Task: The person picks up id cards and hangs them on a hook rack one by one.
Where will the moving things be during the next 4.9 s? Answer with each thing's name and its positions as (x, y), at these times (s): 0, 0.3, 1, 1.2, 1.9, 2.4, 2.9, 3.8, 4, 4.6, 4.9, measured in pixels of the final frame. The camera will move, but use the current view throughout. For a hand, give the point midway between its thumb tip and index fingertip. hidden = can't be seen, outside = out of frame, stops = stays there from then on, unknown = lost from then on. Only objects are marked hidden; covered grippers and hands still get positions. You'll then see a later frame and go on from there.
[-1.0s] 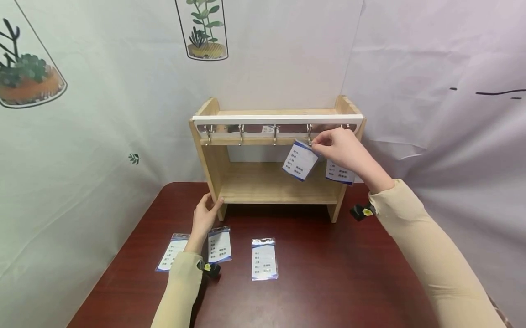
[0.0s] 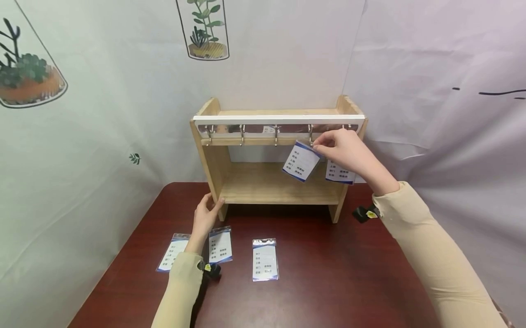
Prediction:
right hand: (313, 146) (313, 146) (313, 147) (314, 147) (326, 145) (330, 150) (323, 158) (308, 177) (306, 179) (302, 190) (301, 197)

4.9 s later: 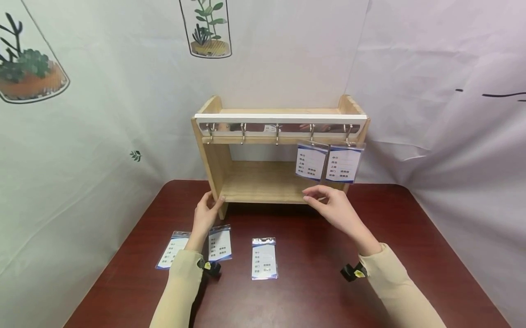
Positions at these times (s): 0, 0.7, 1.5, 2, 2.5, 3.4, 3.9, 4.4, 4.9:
right hand: (301, 197) (300, 210) (299, 218) (297, 222) (297, 231) (295, 241) (293, 244) (293, 247) (292, 249)

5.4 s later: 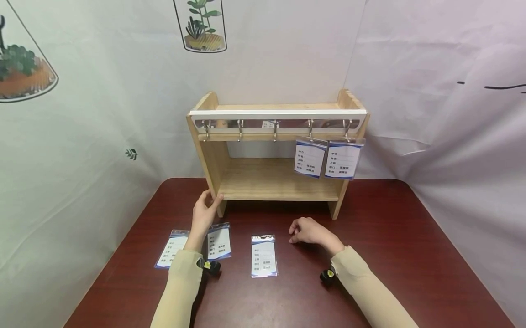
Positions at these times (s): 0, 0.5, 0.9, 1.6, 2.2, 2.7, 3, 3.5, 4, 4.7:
white and blue ID card: (264, 256) (264, 256) (264, 256) (264, 257) (264, 258) (267, 257) (269, 249) (270, 237) (276, 229) (282, 216)
right hand: (288, 241) (273, 232) (260, 238) (258, 248) (259, 247) (263, 244) (263, 234) (263, 226) (269, 216) (273, 205)

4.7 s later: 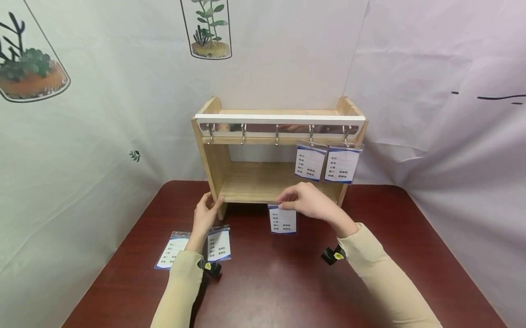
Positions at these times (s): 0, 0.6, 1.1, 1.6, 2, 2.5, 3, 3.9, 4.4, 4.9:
white and blue ID card: (283, 218) (284, 199) (285, 182) (280, 170) (276, 166) stops
right hand: (274, 206) (279, 185) (279, 167) (276, 154) (272, 149) (271, 145) stops

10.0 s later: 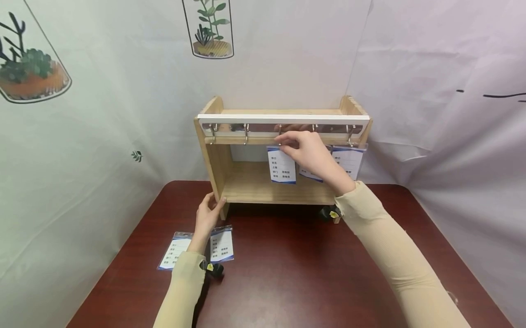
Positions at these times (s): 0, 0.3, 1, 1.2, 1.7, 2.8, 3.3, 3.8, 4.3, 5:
right hand: (275, 144) (276, 143) (283, 143) (285, 143) (287, 143) (285, 148) (268, 161) (261, 170) (273, 177) (299, 183)

